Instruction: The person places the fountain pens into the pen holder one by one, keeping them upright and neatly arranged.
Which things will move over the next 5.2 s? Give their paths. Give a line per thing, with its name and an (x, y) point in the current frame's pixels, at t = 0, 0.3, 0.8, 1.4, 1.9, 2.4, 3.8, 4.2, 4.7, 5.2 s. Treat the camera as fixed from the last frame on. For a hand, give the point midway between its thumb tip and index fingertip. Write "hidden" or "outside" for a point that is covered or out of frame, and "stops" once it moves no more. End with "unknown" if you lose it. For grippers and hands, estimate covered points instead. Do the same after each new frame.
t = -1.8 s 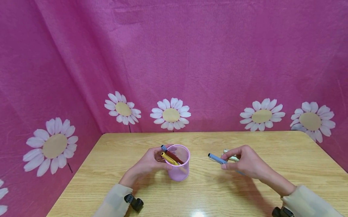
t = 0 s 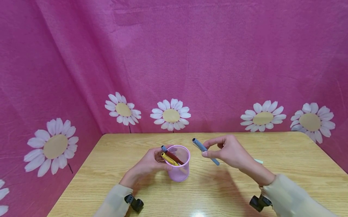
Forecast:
blue-gray fountain pen: (206, 152) (202, 149) (197, 148) (191, 145) (185, 142) (181, 143) (179, 148) (175, 155) stops
right hand: (203, 149) (200, 148) (195, 146) (189, 142) (184, 140) (181, 140) (178, 144) (179, 146) (194, 148) (214, 152)

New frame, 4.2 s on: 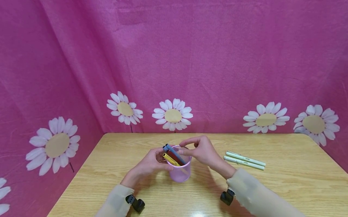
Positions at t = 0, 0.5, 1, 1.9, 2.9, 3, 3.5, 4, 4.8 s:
pale green fountain pen: (244, 163) (244, 163) (244, 163) (244, 163) (244, 163) (243, 165) (241, 168) (238, 170) (236, 171)
right hand: (181, 147) (197, 149) (216, 153) (234, 163) (239, 163) (239, 164) (236, 166) (231, 168) (227, 170)

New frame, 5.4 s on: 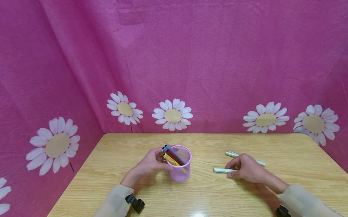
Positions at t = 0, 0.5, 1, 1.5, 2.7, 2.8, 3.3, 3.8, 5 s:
pale green fountain pen: (233, 172) (233, 172) (231, 172) (229, 171) (223, 167) (223, 166) (219, 164) (216, 163) (206, 155)
right hand: (225, 170) (225, 171) (224, 172) (223, 170) (217, 165) (216, 164) (214, 161) (211, 160) (203, 153)

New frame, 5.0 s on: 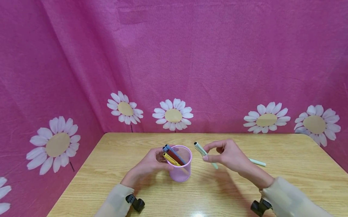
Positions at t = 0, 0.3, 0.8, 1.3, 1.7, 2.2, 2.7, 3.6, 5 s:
pale green fountain pen: (206, 156) (203, 153) (199, 149) (194, 146) (191, 144) (188, 141) (185, 142) (185, 147) (183, 156)
right hand: (204, 153) (201, 151) (197, 147) (193, 144) (190, 142) (188, 137) (186, 138) (185, 143) (190, 149)

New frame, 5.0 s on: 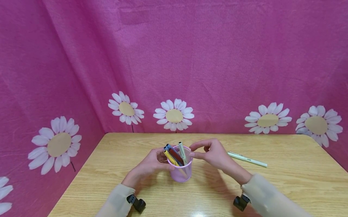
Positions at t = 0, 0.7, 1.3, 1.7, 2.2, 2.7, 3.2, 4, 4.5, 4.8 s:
pale green fountain pen: (247, 159) (247, 159) (247, 159) (247, 159) (247, 159) (247, 159) (247, 159) (246, 161) (241, 163) (240, 164)
right hand: (191, 150) (212, 154) (225, 157) (233, 159) (239, 157) (242, 157) (240, 157) (238, 159) (234, 161) (232, 161)

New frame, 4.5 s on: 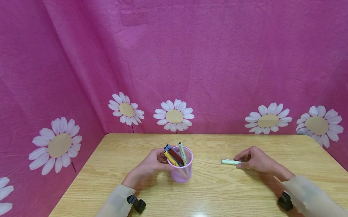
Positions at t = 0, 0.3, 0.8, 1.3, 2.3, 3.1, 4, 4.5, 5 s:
pale green fountain pen: (241, 163) (240, 164) (239, 164) (238, 165) (230, 163) (225, 164) (220, 163) (215, 162) (209, 160)
right hand: (234, 161) (232, 162) (231, 163) (230, 164) (223, 161) (219, 161) (215, 161) (210, 159) (204, 157)

